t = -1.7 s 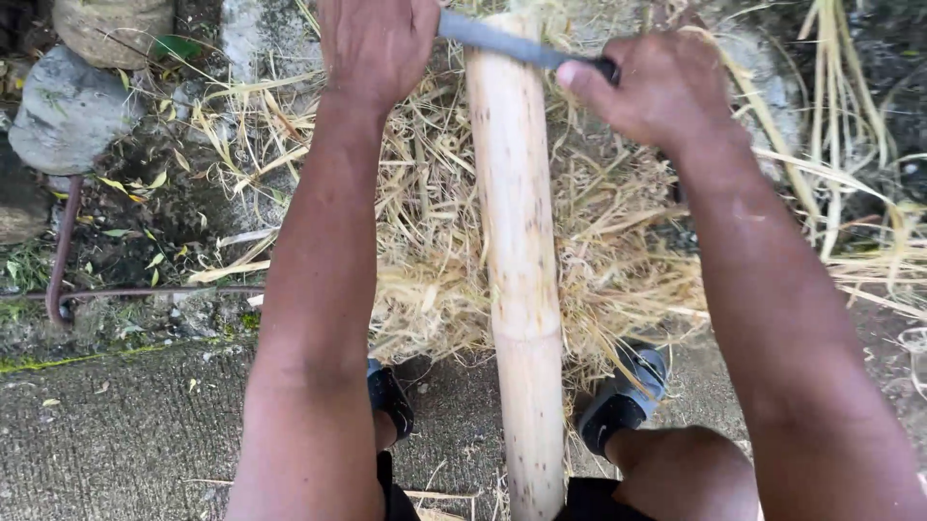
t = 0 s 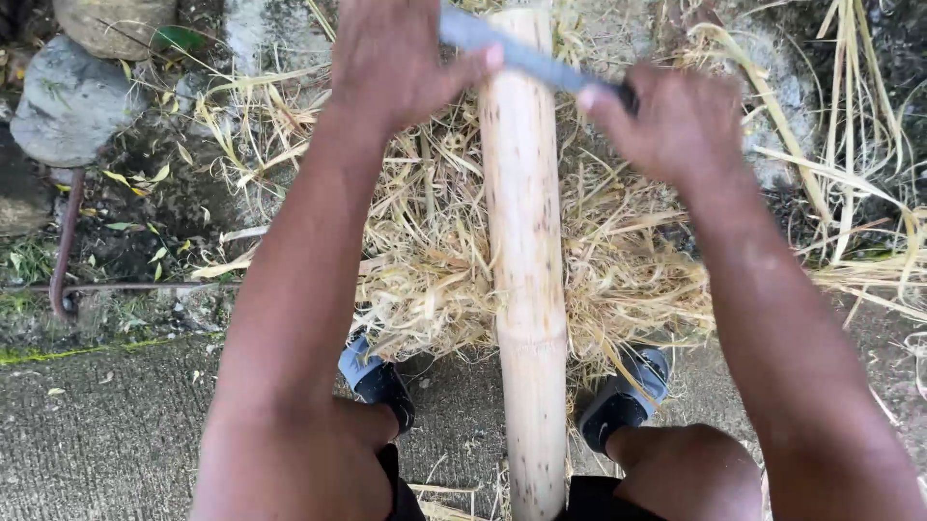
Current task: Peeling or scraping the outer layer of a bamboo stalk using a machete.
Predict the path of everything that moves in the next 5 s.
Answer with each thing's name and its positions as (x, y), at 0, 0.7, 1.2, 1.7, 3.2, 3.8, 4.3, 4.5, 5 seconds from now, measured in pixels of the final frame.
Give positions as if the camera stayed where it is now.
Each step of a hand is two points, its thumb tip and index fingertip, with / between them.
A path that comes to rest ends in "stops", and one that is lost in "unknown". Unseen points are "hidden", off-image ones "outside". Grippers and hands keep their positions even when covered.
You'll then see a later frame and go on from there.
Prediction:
machete with black handle: (519, 56) (545, 273) (525, 44) (532, 37) (513, 164) (485, 115) (498, 8) (509, 123) (566, 346)
left hand: (502, 95)/(430, 19) (546, 280)/(471, 181) (532, 51)/outside (524, 65)/outside (510, 164)/(432, 128) (480, 131)/(400, 91) unknown
right hand: (581, 110)/(639, 129) (605, 313)/(645, 322) (593, 97)/(634, 133) (577, 109)/(614, 143) (579, 188)/(605, 198) (560, 164)/(599, 178) (571, 53)/(618, 75) (590, 156)/(642, 173) (624, 377)/(652, 359)

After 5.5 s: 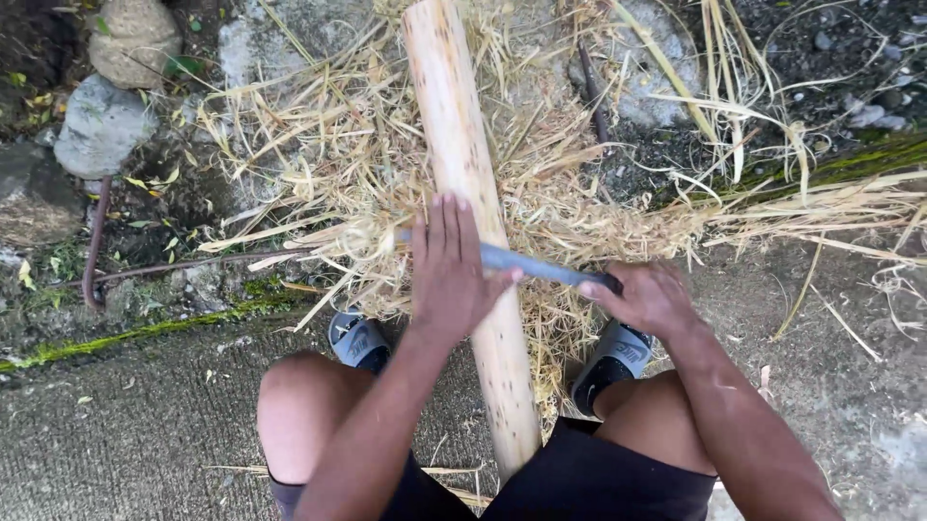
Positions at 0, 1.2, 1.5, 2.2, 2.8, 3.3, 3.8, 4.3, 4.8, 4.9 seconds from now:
machete with black handle: (521, 265) (520, 252) (510, 206) (514, 276) (520, 176) (524, 283) (520, 247) (514, 191) (530, 275) (529, 280)
left hand: (522, 267)/(459, 197) (526, 266)/(464, 167) (517, 225)/(458, 114) (527, 290)/(446, 222) (532, 192)/(458, 94) (537, 296)/(469, 221) (533, 262)/(464, 177) (529, 205)/(463, 101) (546, 288)/(481, 206) (545, 293)/(480, 214)
right hand: (581, 284)/(615, 292) (576, 292)/(606, 302) (558, 256)/(587, 272) (573, 319)/(593, 325) (562, 241)/(581, 260) (568, 327)/(576, 333) (561, 298)/(576, 310) (553, 249)/(560, 269) (570, 316)/(581, 335) (570, 322)/(582, 339)

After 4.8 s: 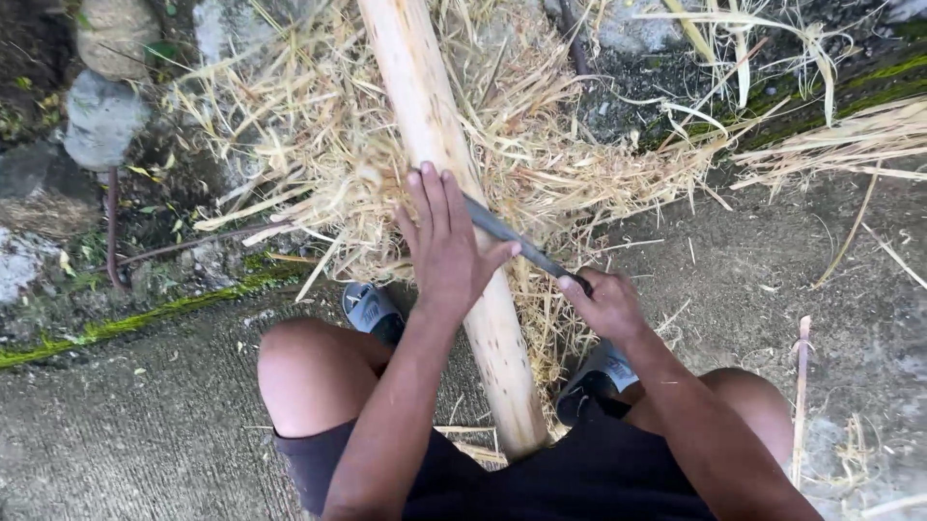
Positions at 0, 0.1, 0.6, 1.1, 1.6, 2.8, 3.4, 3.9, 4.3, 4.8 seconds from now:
machete with black handle: (510, 239) (509, 244) (485, 177) (493, 134) (487, 200) (497, 201) (494, 169) (505, 108) (520, 236) (503, 208)
left hand: (520, 250)/(442, 172) (520, 255)/(441, 180) (498, 191)/(422, 97) (497, 143)/(444, 21) (487, 213)/(395, 136) (505, 213)/(412, 140) (499, 183)/(407, 108) (500, 122)/(427, 14) (522, 250)/(451, 170) (505, 215)/(434, 126)
right hand: (559, 278)/(577, 297) (559, 283)/(577, 300) (536, 235)/(553, 249) (530, 192)/(541, 227) (538, 245)/(564, 261) (561, 250)/(590, 261) (556, 221)/(588, 231) (548, 173)/(572, 198) (572, 285)/(590, 302) (549, 258)/(567, 279)

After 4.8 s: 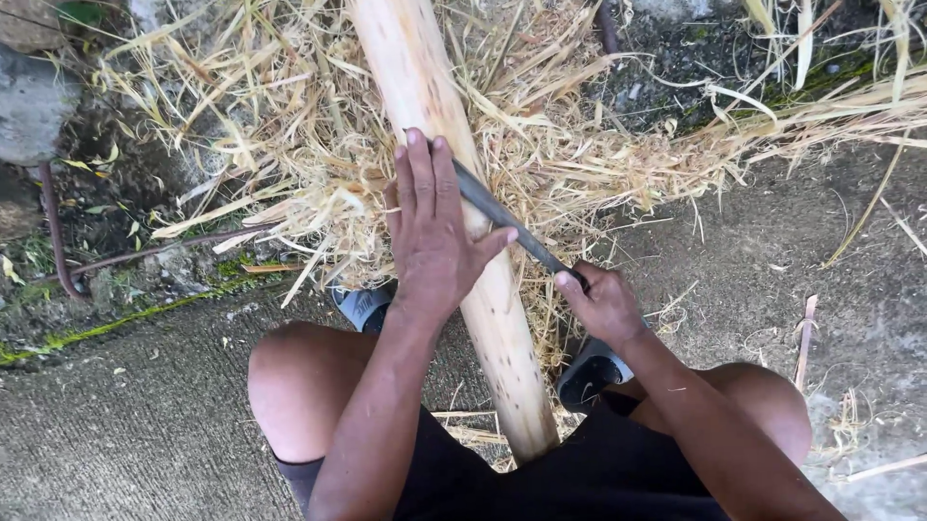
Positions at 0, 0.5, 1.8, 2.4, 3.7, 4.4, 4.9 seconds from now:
machete with black handle: (507, 223) (490, 122) (468, 63) (460, 75) (617, 233) (611, 263) (612, 251)
left hand: (513, 236)/(432, 137) (490, 135)/outside (396, 57)/(313, 6) (396, 78)/(323, 26) (602, 214)/(556, 241) (605, 254)/(560, 272) (605, 229)/(562, 251)
right hand: (555, 273)/(572, 292) (537, 195)/(547, 218) (547, 93)/(606, 107) (555, 103)/(627, 118) (686, 270)/(750, 271) (675, 298)/(730, 295) (670, 298)/(722, 297)

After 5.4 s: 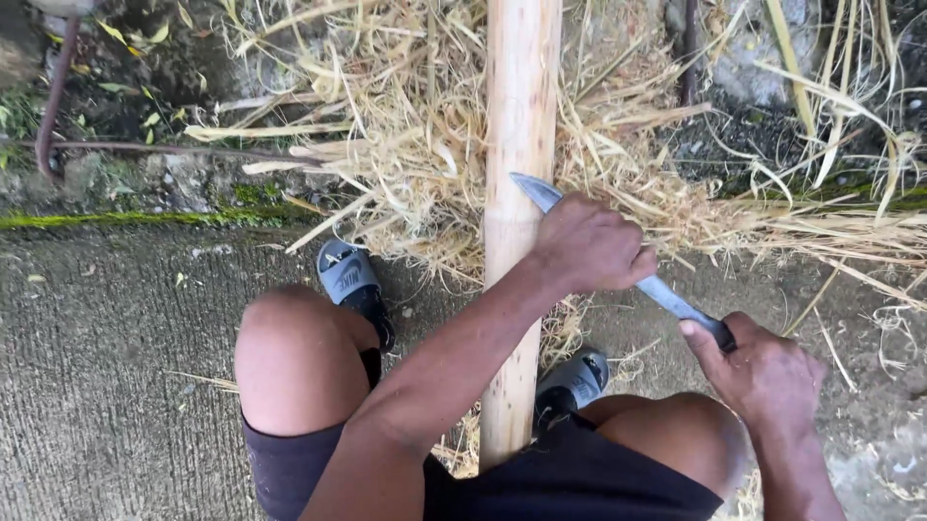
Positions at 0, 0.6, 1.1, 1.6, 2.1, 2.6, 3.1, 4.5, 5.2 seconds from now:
machete with black handle: (643, 279) (647, 212) (654, 236) (655, 163) (653, 282) (655, 225) (650, 75) (667, 251) (661, 163)
left hand: (642, 249)/(594, 262) (648, 177)/(601, 194) (644, 204)/(607, 221) (657, 132)/(616, 148) (641, 242)/(603, 270) (644, 175)/(603, 201) (649, 33)/(619, 43) (654, 211)/(618, 238) (647, 122)/(615, 150)
right hand: (685, 326)/(729, 345) (694, 259)/(737, 289) (702, 287)/(748, 305) (704, 225)/(747, 257) (715, 324)/(776, 334) (708, 271)/(768, 285) (705, 145)/(760, 171) (727, 294)/(786, 308) (736, 222)/(800, 261)

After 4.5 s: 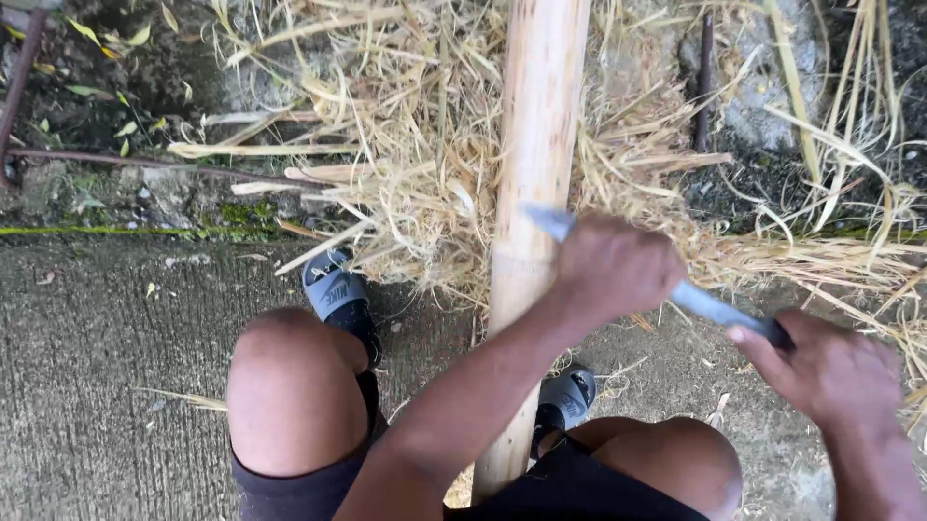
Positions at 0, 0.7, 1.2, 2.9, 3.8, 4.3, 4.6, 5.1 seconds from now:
machete with black handle: (675, 289) (676, 202) (605, 289) (561, 93) (569, 5) (547, 41) (553, 254) (562, 74)
left hand: (668, 252)/(629, 276) (667, 162)/(631, 186) (555, 230)/(532, 181) (495, 2)/(459, 40) unknown
right hand: (731, 334)/(787, 350) (748, 267)/(808, 310) (667, 336)/(736, 348) (620, 143)/(683, 168) (644, 68)/(709, 84) (612, 87)/(661, 124) (607, 282)/(640, 293) (624, 129)/(668, 163)

